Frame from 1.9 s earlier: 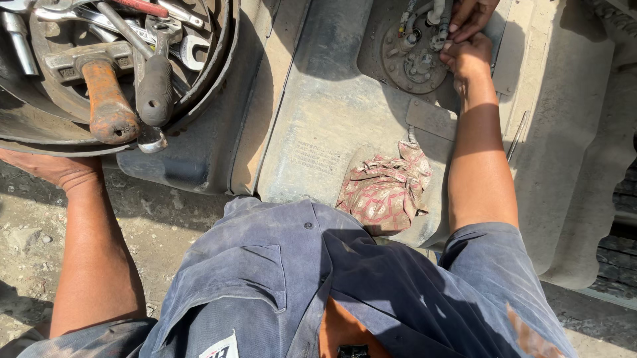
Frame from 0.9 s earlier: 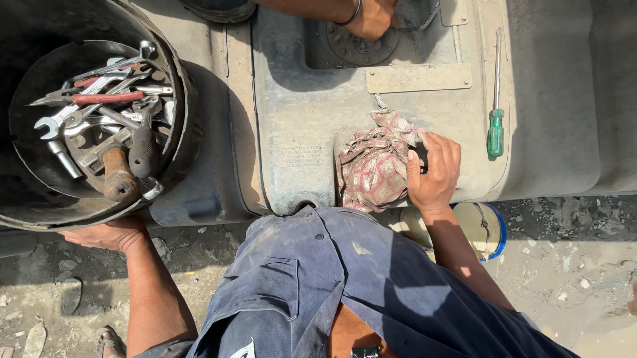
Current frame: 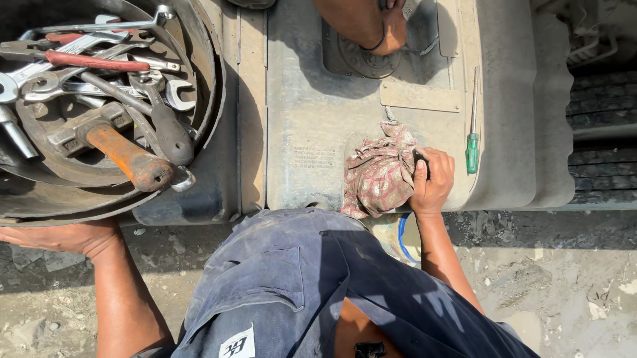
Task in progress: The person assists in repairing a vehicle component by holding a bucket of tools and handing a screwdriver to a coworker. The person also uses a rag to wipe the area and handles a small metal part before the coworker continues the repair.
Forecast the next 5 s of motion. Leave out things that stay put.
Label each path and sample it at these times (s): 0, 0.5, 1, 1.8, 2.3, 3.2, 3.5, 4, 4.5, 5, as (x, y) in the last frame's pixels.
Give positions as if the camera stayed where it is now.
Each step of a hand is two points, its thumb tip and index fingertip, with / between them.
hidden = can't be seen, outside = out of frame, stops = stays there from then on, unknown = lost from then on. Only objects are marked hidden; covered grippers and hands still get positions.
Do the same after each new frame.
black bucket of tools: (90, 99) (60, 101) outside outside outside outside outside (30, 85) (98, 110) (166, 89)
left hand: (84, 190)/(2, 210) (86, 209)/outside (28, 189)/outside (43, 198)/outside (37, 192)/outside (25, 197)/outside (25, 197)/outside (122, 109)/(85, 98) (331, 89)/(343, 95) (332, 110)/(346, 104)
right hand: (419, 159)/(419, 149) (414, 165)/(414, 155) (400, 172)/(404, 159) (400, 172)/(403, 161) (400, 170)/(403, 161) (397, 172)/(400, 162) (396, 172)/(399, 162) (395, 181)/(398, 167) (389, 194)/(390, 178) (385, 209)/(385, 196)

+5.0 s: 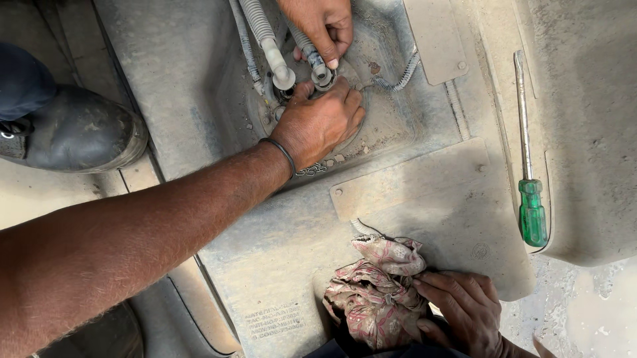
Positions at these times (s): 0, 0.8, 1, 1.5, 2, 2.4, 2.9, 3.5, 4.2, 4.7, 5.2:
green-handled screwdriver: (527, 159) (527, 159) (527, 159) (527, 159) (527, 159) (527, 159) (527, 159) (527, 159) (562, 136) (568, 93) (541, 136)
black bucket of tools: (90, 336) (69, 343) (55, 350) (54, 325) (88, 266) (69, 247) (41, 238) (36, 259) (59, 239) (79, 239) (67, 242)
left hand: (327, 123)/(344, 105) (318, 106)/(342, 92) (308, 93)/(336, 91) (319, 60)/(335, 61) (319, 62)/(322, 51) (102, 325)/(106, 328) (76, 327)/(89, 313) (78, 329)/(77, 327) (90, 330)/(90, 304) (97, 321)/(104, 300) (96, 317)/(102, 308)
right hand: (417, 318)/(421, 280) (418, 311)/(422, 273) (418, 307)/(421, 271) (416, 288)/(418, 257) (408, 293)/(410, 268) (415, 289)/(418, 268) (417, 290)/(418, 274) (412, 284)/(414, 271) (524, 185)/(560, 163) (550, 144)/(572, 130) (543, 190)/(554, 160)

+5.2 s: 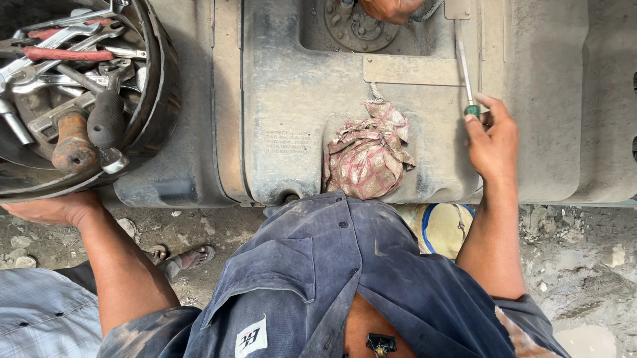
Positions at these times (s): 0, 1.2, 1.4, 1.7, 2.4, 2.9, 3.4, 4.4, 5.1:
green-handled screwdriver: (469, 92) (377, 70) (415, 58) (414, 45) (398, 33) (394, 26) (394, 20) (382, 20) (386, 18)
black bucket of tools: (65, 87) (70, 124) (90, 115) (101, 120) (140, 123) (131, 116) (141, 112) (113, 103) (141, 110)
left hand: (17, 173)/(24, 176) (20, 164)/(27, 168) (48, 168)/(50, 175) (54, 171)/(62, 168) (102, 165)/(95, 162) (102, 159)/(57, 166) (127, 165)/(69, 177) (108, 166)/(60, 172) (136, 178)/(86, 192)
right hand: (470, 119)/(475, 101) (393, 103)/(384, 79) (428, 92)/(423, 67) (429, 73)/(424, 49) (410, 52)/(406, 33) (404, 43)/(403, 23) (401, 37)/(402, 18) (388, 38)/(391, 19) (386, 38)/(392, 19)

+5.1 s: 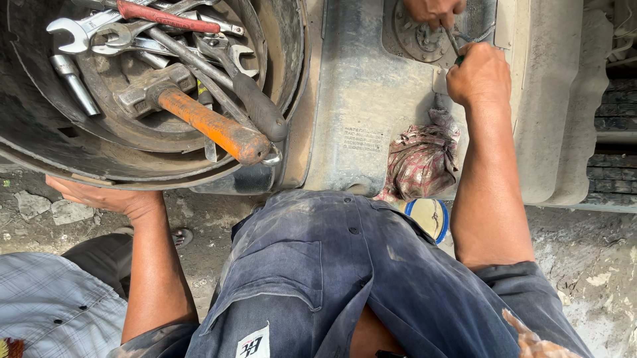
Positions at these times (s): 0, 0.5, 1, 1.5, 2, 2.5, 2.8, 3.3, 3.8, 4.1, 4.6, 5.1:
green-handled screwdriver: (457, 52) (448, 70) (459, 108) (466, 133) (459, 130) (461, 129) (464, 127) (460, 129) (459, 122) stops
black bucket of tools: (147, 75) (146, 75) outside outside (23, 11) (34, 11) (38, 20) (54, 26) (55, 26) (73, 33) (76, 37) (86, 45)
left hand: (131, 157)/(59, 170) (132, 159)/(61, 171) (65, 134)/outside (11, 131)/outside outside outside outside outside (12, 118)/outside (31, 119)/outside (30, 118)/outside (38, 119)/(1, 115)
right hand: (459, 70)/(463, 54) (448, 82)/(453, 68) (455, 129)/(464, 110) (447, 165)/(462, 150) (442, 165)/(455, 145) (444, 164)/(458, 144) (446, 162)/(458, 142) (443, 161)/(457, 141) stops

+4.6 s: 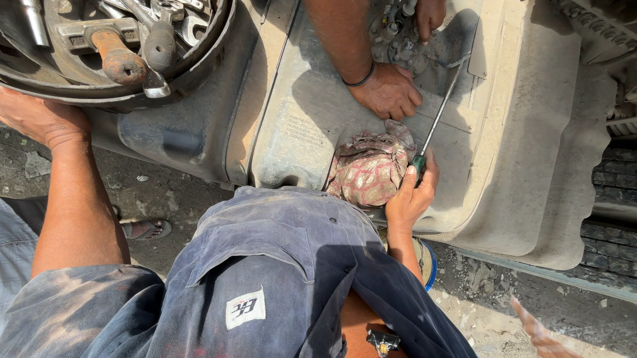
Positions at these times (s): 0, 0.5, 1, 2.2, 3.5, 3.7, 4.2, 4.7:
green-handled screwdriver: (431, 133) (432, 132) (431, 130) (436, 96) (420, 117) (418, 118) (422, 112) (424, 110)
black bucket of tools: (110, 30) (112, 34) (118, 40) (133, 52) (84, 22) (79, 25) (85, 36) (96, 36)
left hand: (54, 79)/(35, 77) (58, 79)/(39, 76) (57, 78)/(39, 70) (61, 77)/(68, 67) (71, 123)/(29, 91) outside/(20, 88) outside/(32, 101) (16, 121)/(26, 104)
right hand: (413, 169)/(427, 149) (414, 170)/(428, 149) (413, 169)/(427, 148) (441, 121)/(443, 104) (415, 136)/(422, 132) (414, 133)/(420, 126) stops

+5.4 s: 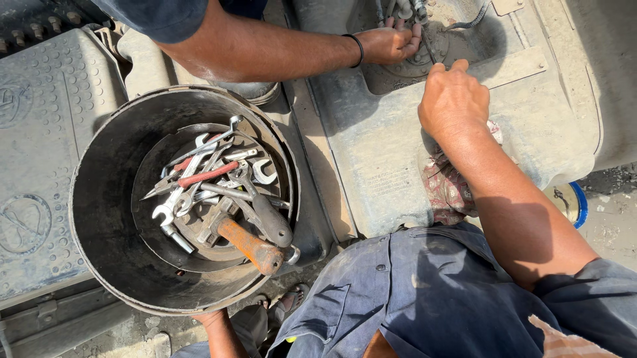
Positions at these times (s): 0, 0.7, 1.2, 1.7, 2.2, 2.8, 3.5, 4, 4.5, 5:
green-handled screwdriver: (433, 58) (435, 56) (453, 74) (450, 79) (487, 65) (516, 62) (521, 64) (515, 67) (517, 65) (557, 69)
black bucket of tools: (185, 201) (186, 198) (190, 197) (181, 193) (181, 191) (214, 200) stops
left hand: (195, 277)/(189, 262) (191, 278)/(187, 265) (195, 275)/(186, 264) (204, 267)/(186, 265) (201, 269)/(192, 268) (407, 224)/(404, 218) (422, 13)/(407, 6) (430, 30)/(415, 2) (441, 8)/(437, 9) outside
right hand: (437, 97)/(444, 79) (439, 96)/(446, 79) (442, 96)/(449, 85) (440, 101)/(446, 93) (493, 85)/(498, 63) (536, 83)/(536, 66) (538, 80)/(536, 61) (536, 81)/(532, 63) (535, 85)/(534, 63) (579, 92)/(581, 71)

